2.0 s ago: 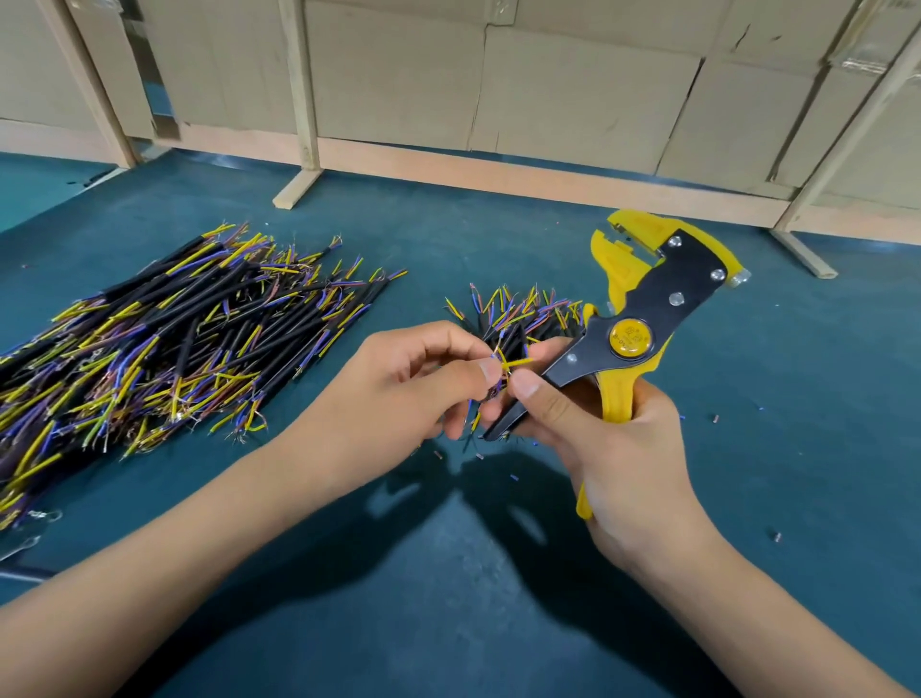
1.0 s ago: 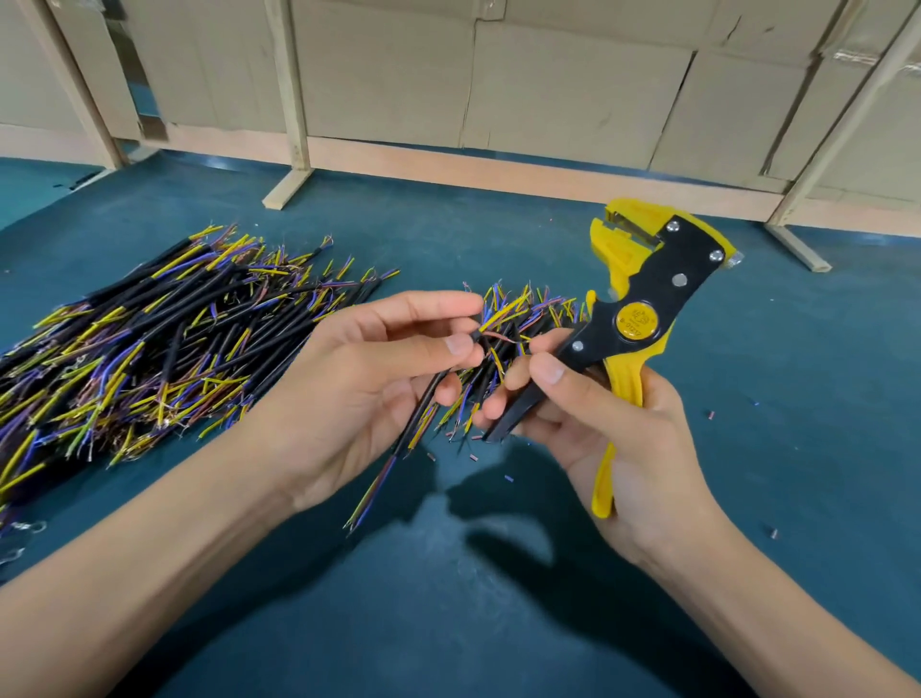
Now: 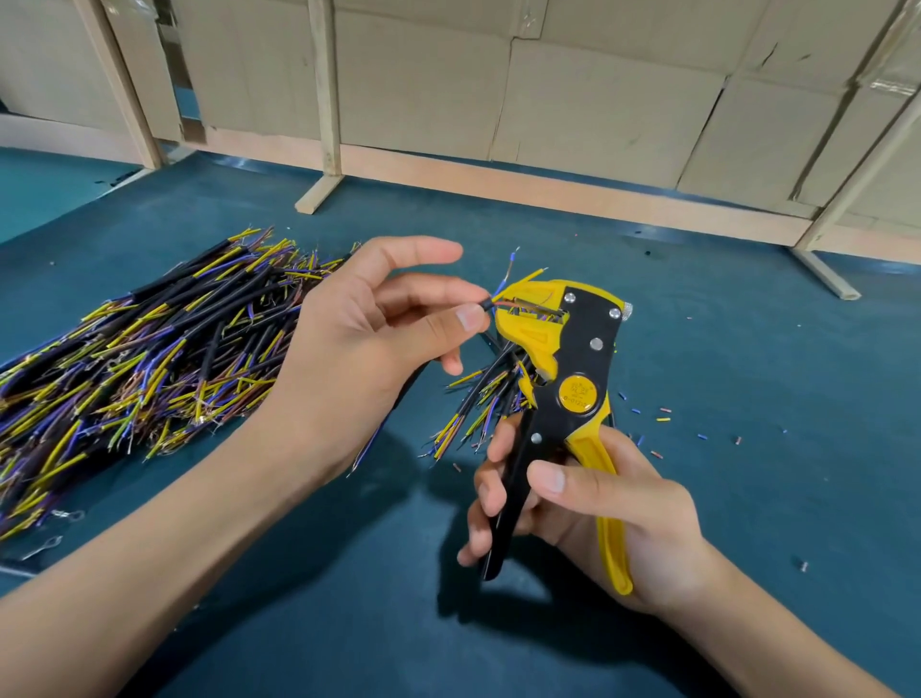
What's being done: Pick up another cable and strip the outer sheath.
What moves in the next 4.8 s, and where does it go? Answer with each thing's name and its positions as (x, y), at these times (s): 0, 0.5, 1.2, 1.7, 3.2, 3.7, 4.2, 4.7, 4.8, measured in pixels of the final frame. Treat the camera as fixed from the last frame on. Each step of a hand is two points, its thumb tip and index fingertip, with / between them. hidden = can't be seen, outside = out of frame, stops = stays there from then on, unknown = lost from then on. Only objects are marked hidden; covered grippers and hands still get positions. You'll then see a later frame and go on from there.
yellow and black wire stripper: (577, 394) (575, 395) (567, 400) (565, 408) (602, 397) (586, 393) (633, 404) (618, 399) (625, 401)
short black cable with colored wires: (416, 374) (483, 310) (482, 308) (483, 312) (493, 319) (499, 313) (484, 324) (469, 334) (468, 337)
left hand: (479, 315)/(463, 254) (486, 325)/(458, 251) (482, 320)/(475, 301) (482, 320)/(481, 292) (492, 326)/(466, 272) (419, 322)/(470, 304) (267, 260)/(304, 229) (502, 330)/(512, 312) (513, 322)/(519, 324)
right hand: (519, 471)/(484, 448) (518, 468)/(485, 449) (501, 465)/(479, 451) (498, 467)/(484, 458) (510, 475)/(552, 501) (499, 467)/(540, 505) (528, 447)/(554, 482) (509, 452)/(535, 470) (520, 454)/(538, 467)

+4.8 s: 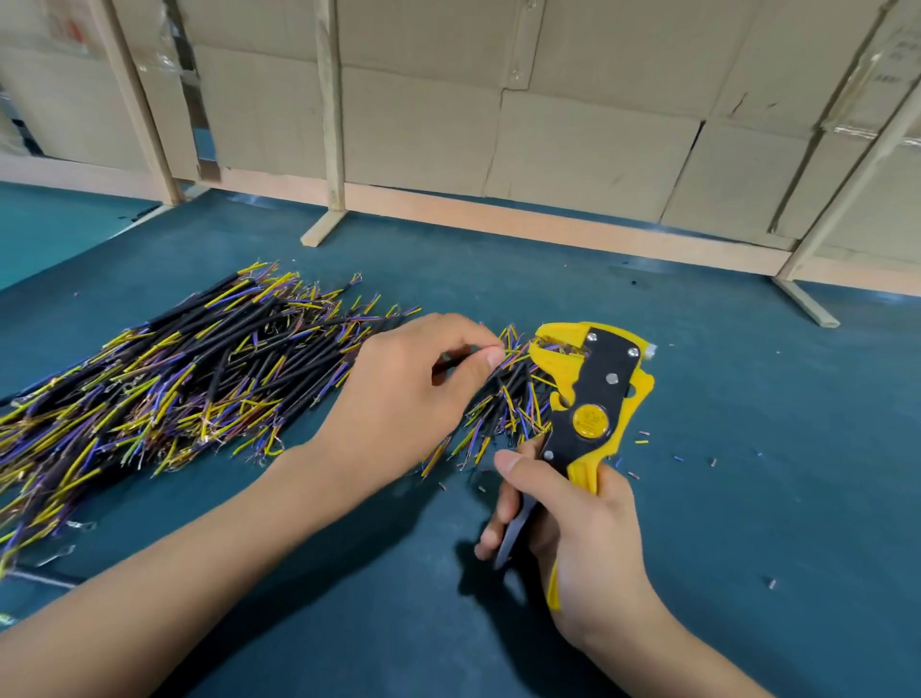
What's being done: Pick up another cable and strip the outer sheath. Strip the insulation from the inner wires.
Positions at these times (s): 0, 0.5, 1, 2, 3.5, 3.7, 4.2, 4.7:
yellow and black wire stripper: (590, 422) (682, 380) (664, 382) (644, 387) (512, 448) (511, 448) (623, 397) (647, 382)
short black cable with colored wires: (449, 363) (491, 402) (446, 416) stops
short black cable with colored wires: hidden hidden hidden (385, 306) (424, 400) (400, 406) (427, 418) (450, 411)
left hand: (492, 349)/(498, 351) (520, 345)/(522, 351) (338, 348)/(329, 329) (360, 304)/(359, 310) (419, 313)/(436, 277) (419, 312)/(426, 293) (462, 359)/(473, 357) (496, 409)/(512, 388)
right hand: (494, 470)/(513, 483) (586, 400)/(589, 400) (569, 405)/(574, 408) (559, 415)/(561, 409) (439, 526)/(448, 506) (446, 517)/(438, 503) (525, 419)/(518, 420) (544, 413)/(541, 400)

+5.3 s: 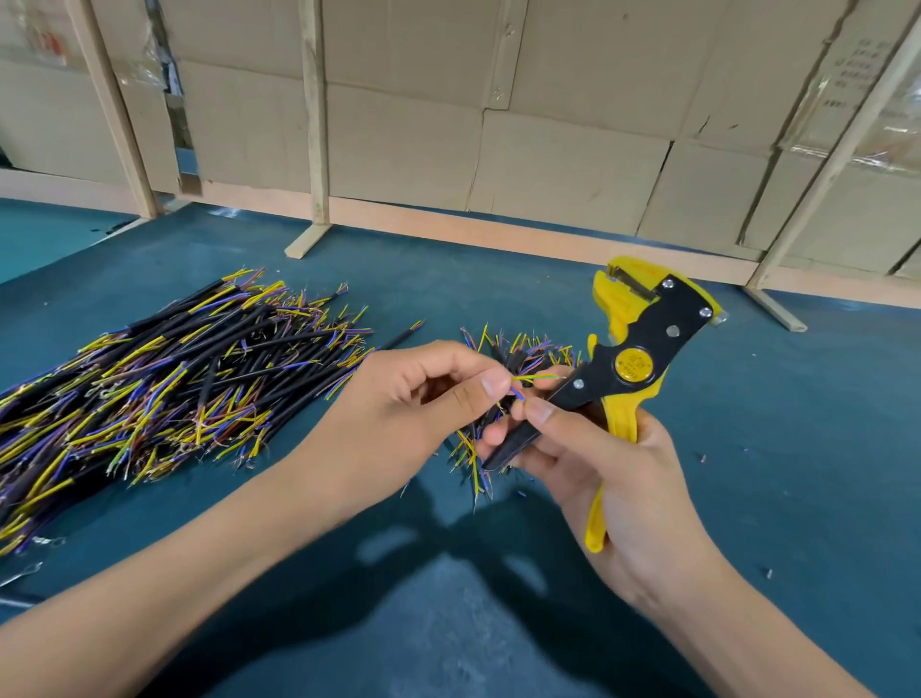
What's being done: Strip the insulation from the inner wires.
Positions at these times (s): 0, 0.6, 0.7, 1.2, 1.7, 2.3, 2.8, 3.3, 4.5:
yellow and black wire stripper: (633, 366) (647, 359) (644, 359) (573, 383) (547, 405) (552, 413) (551, 418) (555, 414) (632, 372)
short black cable with colored wires: (453, 391) (474, 391) (474, 392) (404, 358) (408, 354) (414, 353) (399, 353) (377, 349) (477, 411)
left hand: (499, 377)/(510, 397) (505, 379)/(512, 400) (504, 382)/(514, 401) (465, 340)/(472, 328) (451, 337)/(452, 350) (459, 327)/(458, 326) (459, 332)/(469, 326) (440, 338)/(434, 323) (503, 389)/(510, 411)
right hand: (529, 411)/(520, 391) (532, 405)/(536, 375) (532, 405)/(536, 377) (518, 451)/(480, 439) (501, 486)/(466, 468) (483, 480)/(467, 465) (487, 475)/(478, 476) (487, 472)/(468, 466) (514, 430)/(528, 405)

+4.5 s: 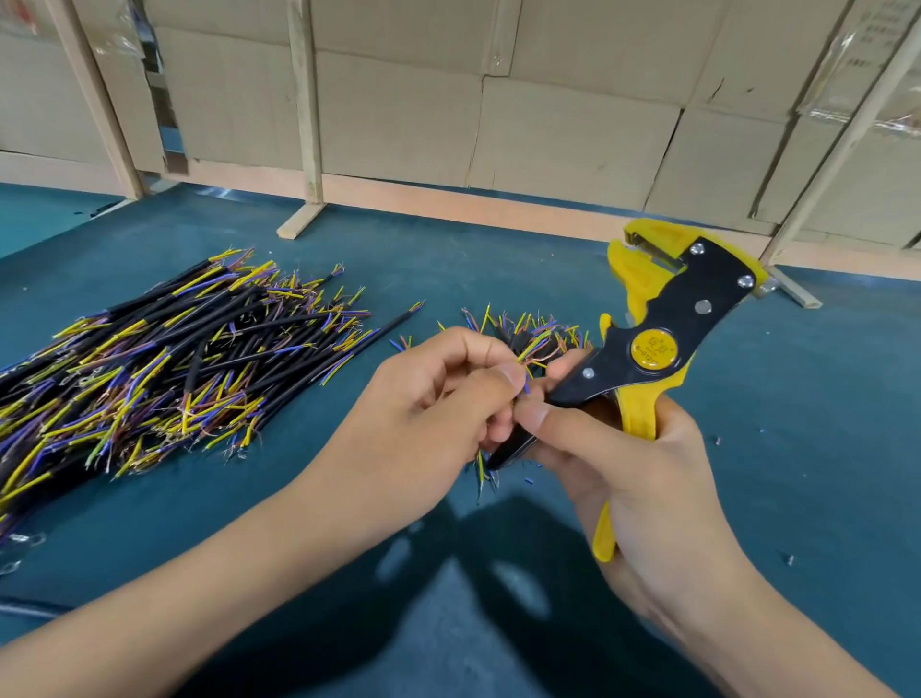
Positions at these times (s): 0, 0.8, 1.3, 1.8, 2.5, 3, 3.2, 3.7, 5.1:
yellow and black wire stripper: (653, 350) (628, 365) (592, 393) (556, 421) (555, 418) (567, 422) (566, 425) (565, 428) (577, 411)
short black cable with colored wires: (482, 396) (440, 414) (431, 396) (425, 407) (415, 390) (419, 362) (422, 363) (421, 362) (417, 381)
left hand: (510, 372)/(518, 394) (482, 335)/(487, 366) (454, 295)/(468, 327) (462, 310)/(476, 322) (454, 333)/(474, 323) (471, 332)/(493, 304) (474, 339)/(492, 309) (472, 339)/(492, 314) (451, 347)/(475, 316)
right hand: (522, 415)/(538, 388) (517, 422)/(521, 403) unknown

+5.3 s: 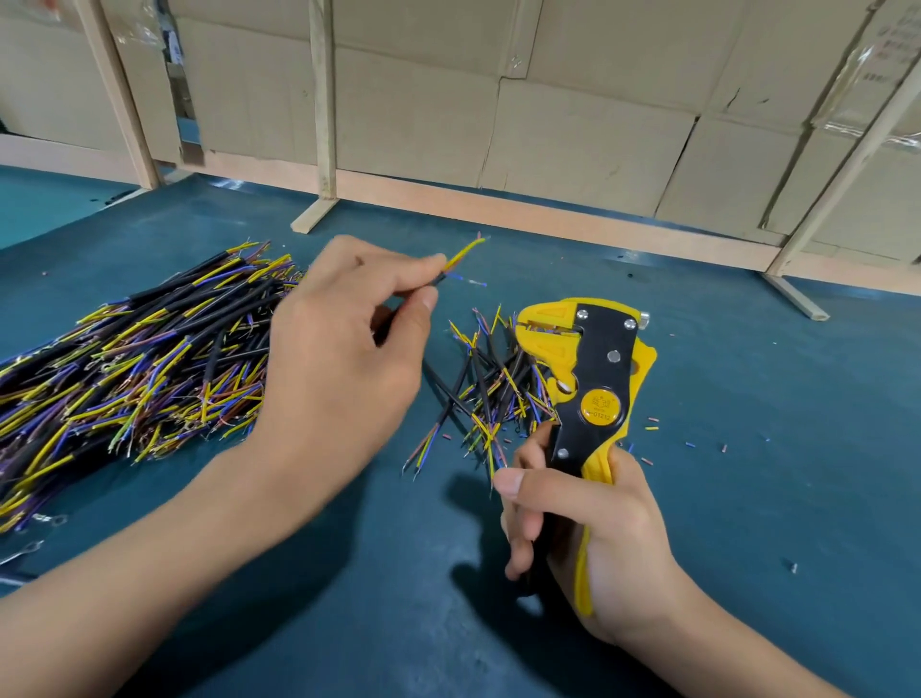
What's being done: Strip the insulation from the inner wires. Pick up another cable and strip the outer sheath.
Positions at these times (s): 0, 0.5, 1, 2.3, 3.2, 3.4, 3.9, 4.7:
yellow and black wire stripper: (600, 407) (653, 367) (685, 354) (629, 374) (598, 395) (599, 394) (598, 386) (620, 371)
short black cable with colored wires: (383, 328) (439, 392) (455, 408) (445, 358) (416, 337) (408, 331) (419, 366) (423, 364)
left hand: (422, 294)/(440, 263) (495, 365)/(515, 340) (519, 394)/(538, 374) (500, 339)/(482, 361) (476, 314)/(485, 295) (475, 299)/(490, 274) (467, 306)/(496, 267) (473, 317)/(498, 280)
right hand: (499, 495)/(536, 507) (556, 401)/(539, 394) (568, 395)/(581, 369) (543, 424)/(530, 408) (531, 472)/(501, 448) (532, 471)/(500, 448) (535, 461)/(508, 442) (542, 456)/(581, 489)

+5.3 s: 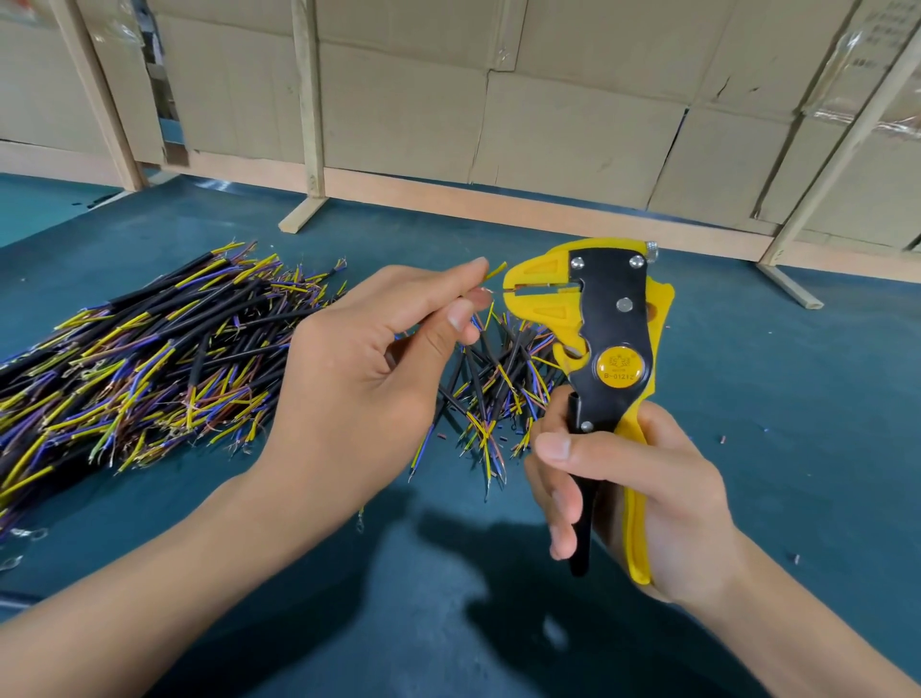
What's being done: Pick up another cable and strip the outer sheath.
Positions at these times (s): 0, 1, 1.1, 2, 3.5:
yellow and black wire stripper: (620, 367) (585, 383) (584, 385) (595, 399) (599, 389)
short black cable with colored wires: (407, 360) (406, 357) (406, 356) (400, 345) (403, 313)
left hand: (460, 310)/(484, 270) (459, 306)/(463, 238) (461, 304)/(464, 236) (440, 303)/(452, 237) (408, 288)/(435, 254)
right hand: (539, 453)/(570, 480) (529, 466)/(505, 457) (529, 468)/(502, 457) (542, 483)/(505, 473) (548, 464)/(521, 441)

